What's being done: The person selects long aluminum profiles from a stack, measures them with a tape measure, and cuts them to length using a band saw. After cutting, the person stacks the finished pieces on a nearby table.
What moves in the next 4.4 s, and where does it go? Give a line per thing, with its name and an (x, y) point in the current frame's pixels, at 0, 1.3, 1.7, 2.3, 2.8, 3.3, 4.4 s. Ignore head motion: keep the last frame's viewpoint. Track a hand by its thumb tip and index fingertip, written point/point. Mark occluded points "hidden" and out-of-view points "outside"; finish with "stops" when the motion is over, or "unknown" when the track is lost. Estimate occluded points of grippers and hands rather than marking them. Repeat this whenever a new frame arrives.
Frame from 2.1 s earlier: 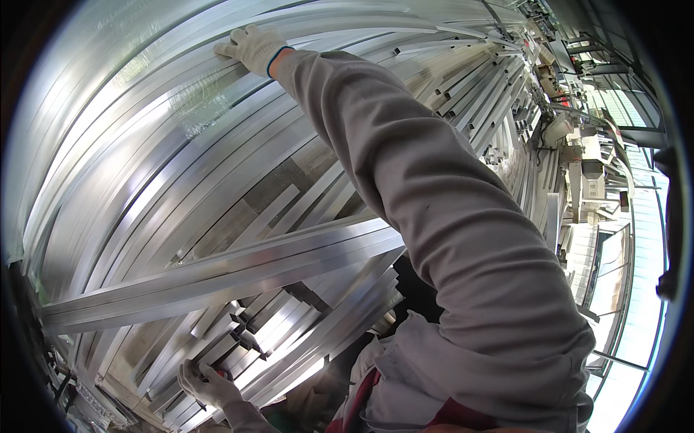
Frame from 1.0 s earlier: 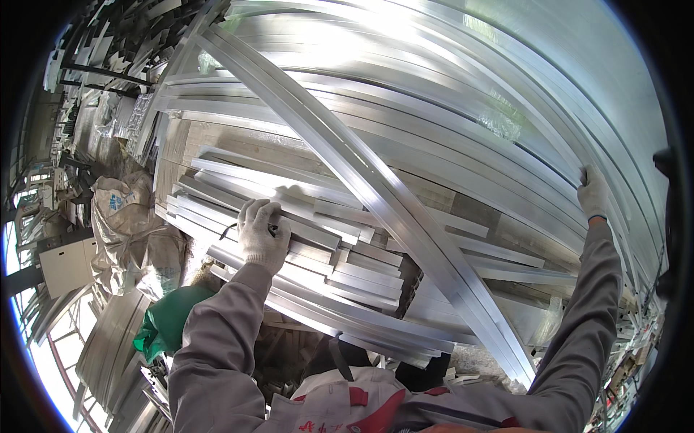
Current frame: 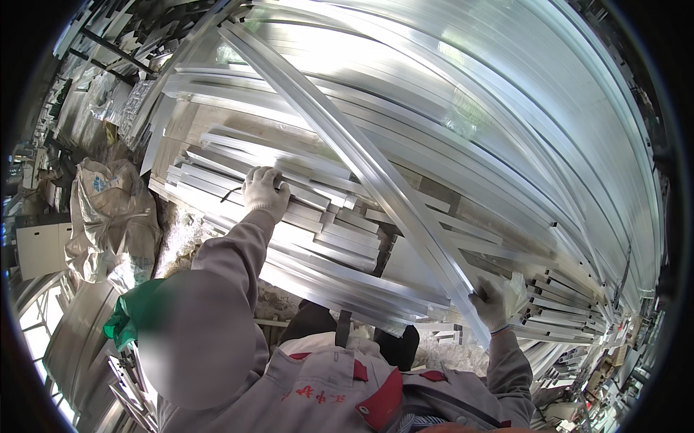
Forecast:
round teal tape measure: (276, 183) (262, 206) (264, 205) (268, 212) (274, 190) (282, 185) (306, 171)
wide aluminum profile: hidden (474, 82) (472, 88) (463, 79) (449, 72) (381, 109) (376, 146)
left hand: (284, 184)/(278, 174) (263, 191)/(263, 177) (263, 193)/(265, 180) (268, 196)/(269, 180) (279, 190)/(276, 177) (288, 184)/(281, 174) (321, 174)/(317, 175)
right hand: (472, 298)/(476, 278) (517, 140)/(518, 115) (514, 135)/(523, 111) (520, 147)/(521, 129) (527, 159)/(526, 135) (463, 235)/(468, 206) (431, 240)/(439, 200)

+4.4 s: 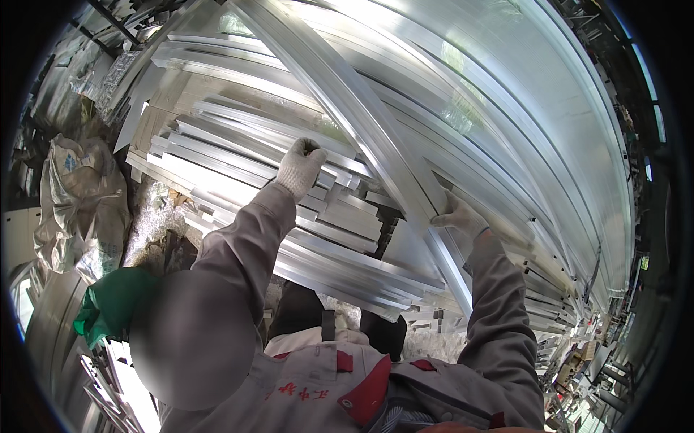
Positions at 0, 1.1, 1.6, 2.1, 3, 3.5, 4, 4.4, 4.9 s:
round teal tape measure: (310, 148) (373, 197) (372, 223) (340, 338) (428, 235) (456, 195) hidden hidden hidden
bundle of long aluminum profiles: (369, 146) (382, 160) (389, 170) (372, 247) (471, 337) (457, 349) (400, 398) (396, 396) (408, 392)
wide aluminum profile: (380, 130) (393, 151) hidden hidden hidden hidden hidden hidden hidden
narrow aluminum profile: hidden hidden hidden hidden hidden hidden (500, 117) (508, 159) (492, 211)
left hand: (327, 152)/(321, 153) (379, 162)/(385, 181) (383, 196)/(393, 200) (359, 326)/(375, 313) (405, 401)/(412, 386) (451, 204)/(453, 195) (438, 71)/(451, 66) (439, 76)/(436, 75) (410, 151)/(407, 150)
right hand: (430, 225)/(434, 188) (424, 197)/(413, 162) (432, 226)/(418, 183) (404, 361)/(401, 305) (408, 429)/(406, 387) outside/(366, 411) outside/(300, 432) outside/(304, 424) outside/(323, 415)

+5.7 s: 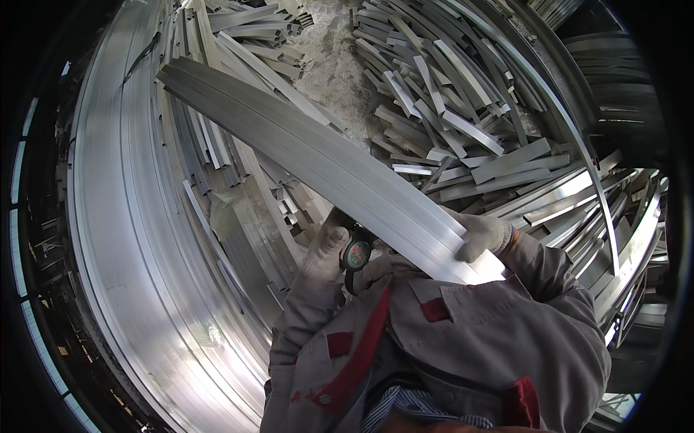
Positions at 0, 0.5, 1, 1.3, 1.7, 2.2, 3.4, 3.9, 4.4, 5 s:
round teal tape measure: (356, 254) (362, 219) (315, 110) (303, 66) (294, 16) outside outside outside outside outside
bundle of long aluminum profiles: (352, 184) (337, 165) (299, 61) (287, 23) outside outside outside outside outside outside
narrow aluminum profile: (271, 179) (333, 135) hidden hidden hidden hidden hidden hidden hidden hidden
left hand: (334, 233)/(359, 202) (349, 185)/(364, 176) (306, 74)/(335, 79) (295, 32)/(318, 38) outside/(306, 6) outside outside outside outside outside
right hand: (466, 263)/(422, 213) (469, 229)/(418, 176) (417, 128)/(390, 91) (385, 54)/(371, 53) outside/(342, 1) outside outside outside outside outside

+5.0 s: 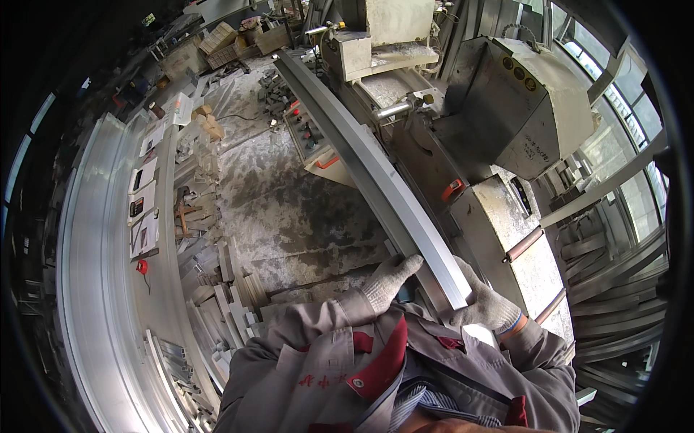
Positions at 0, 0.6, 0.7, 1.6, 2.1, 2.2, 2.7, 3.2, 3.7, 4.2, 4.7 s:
round teal tape measure: (406, 291) (404, 152) (404, 146) (418, 88) (418, 88) (417, 90) (418, 101) (420, 98) (419, 93) (413, 79) (401, 92)
bundle of long aluminum profiles: (390, 206) (395, 101) (395, 96) (425, 73) (423, 74) (423, 76) (418, 80) (417, 76) (412, 69) (412, 59) (416, 68)
left hand: (420, 257)/(422, 254) (410, 123)/(415, 139) (410, 116)/(416, 131) (421, 65)/(425, 76) (421, 69)/(425, 77) (421, 70)/(425, 79) (421, 80)/(421, 92) (423, 79)/(424, 89) (421, 72)/(423, 83) (415, 57)/(423, 71) (406, 70)/(415, 84)
right hand: (447, 325)/(447, 258) (430, 163)/(440, 135) (430, 153)/(440, 128) (442, 94)/(446, 82) (444, 93)/(443, 87) (444, 95)/(442, 90) (437, 90)/(440, 96) (437, 92)/(442, 84) (434, 93)/(437, 80) (435, 73)/(435, 70) (451, 84)/(449, 73)

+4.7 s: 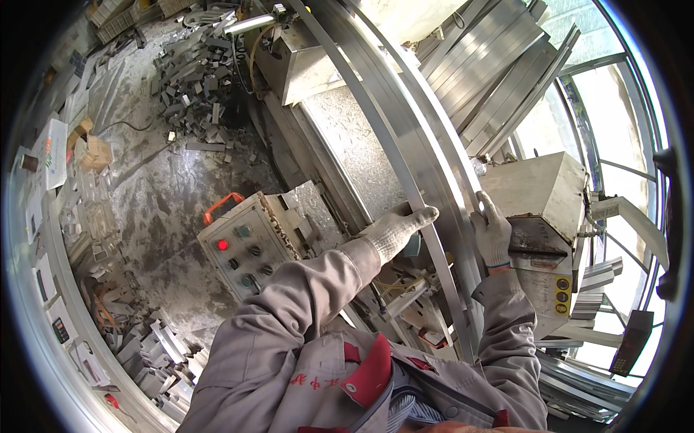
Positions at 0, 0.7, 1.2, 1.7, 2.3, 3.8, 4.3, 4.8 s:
round teal tape measure: (411, 244) (414, 228) (427, 204) (420, 199) (413, 195) (329, 262) (259, 304) (277, 351)
bundle of long aluminum profiles: (436, 168) (432, 166) (436, 154) (437, 161) (447, 181) (471, 201) (474, 228) (474, 228)
small flat metal block: hidden hidden hidden hidden hidden hidden (570, 260) (496, 247)
left hand: (434, 211)/(430, 210) (437, 195)/(436, 195) (452, 177)/(437, 175) (441, 151)/(424, 153) (436, 168)/(412, 173) (339, 224)/(345, 228) (256, 269)/(278, 271) (275, 324)/(289, 319)
right hand: (477, 214)/(482, 192) (461, 227)/(468, 197) (467, 236)/(479, 208) (468, 213)/(477, 193) (455, 217)/(475, 178) (466, 218)/(489, 193) (568, 268)/(575, 253) (508, 259)/(519, 241)

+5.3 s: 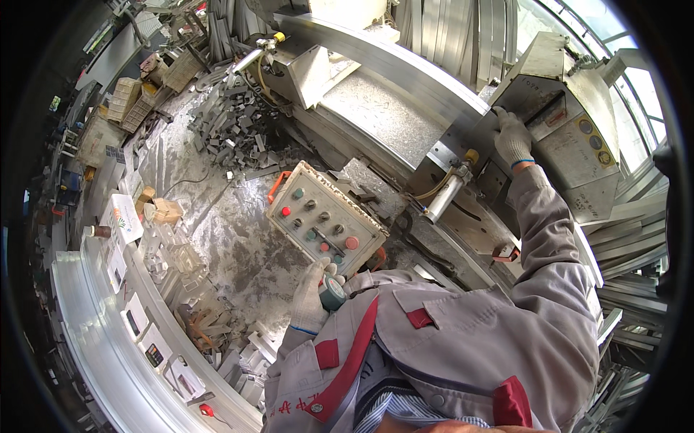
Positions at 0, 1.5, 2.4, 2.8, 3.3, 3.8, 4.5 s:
round teal tape measure: (332, 293) (191, 359) hidden hidden hidden hidden hidden
bundle of long aluminum profiles: (461, 108) (461, 108) (461, 108) (461, 108) (391, 60) (370, 51) (382, 52)
left hand: (317, 265)/(327, 260) (212, 358)/(216, 368) (193, 300)/(195, 301) (174, 222)/(175, 222) (239, 59)/(242, 52) (290, 26)/(288, 20) (288, 27)/(285, 20)
right hand: (496, 133)/(497, 109) (314, 197)/(304, 178) (310, 155)/(332, 138) (338, 98)/(365, 89) (349, 64)/(348, 31) (363, 48)/(367, 28) (366, 47)/(362, 31)

